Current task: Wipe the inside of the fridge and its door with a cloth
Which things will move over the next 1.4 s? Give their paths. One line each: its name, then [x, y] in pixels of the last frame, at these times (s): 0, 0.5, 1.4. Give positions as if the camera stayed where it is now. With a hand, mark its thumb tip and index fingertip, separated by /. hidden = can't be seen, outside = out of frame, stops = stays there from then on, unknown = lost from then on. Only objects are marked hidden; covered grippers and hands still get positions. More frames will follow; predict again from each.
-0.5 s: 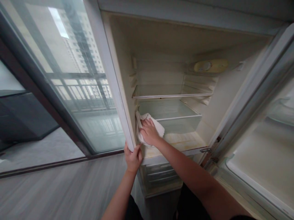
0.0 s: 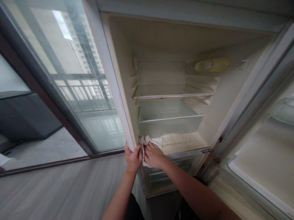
white cleaning cloth: [151, 148] [172, 138] [186, 124]
right hand: [144, 154]/[142, 148] [176, 141]/[177, 139] [155, 132]/[155, 128]

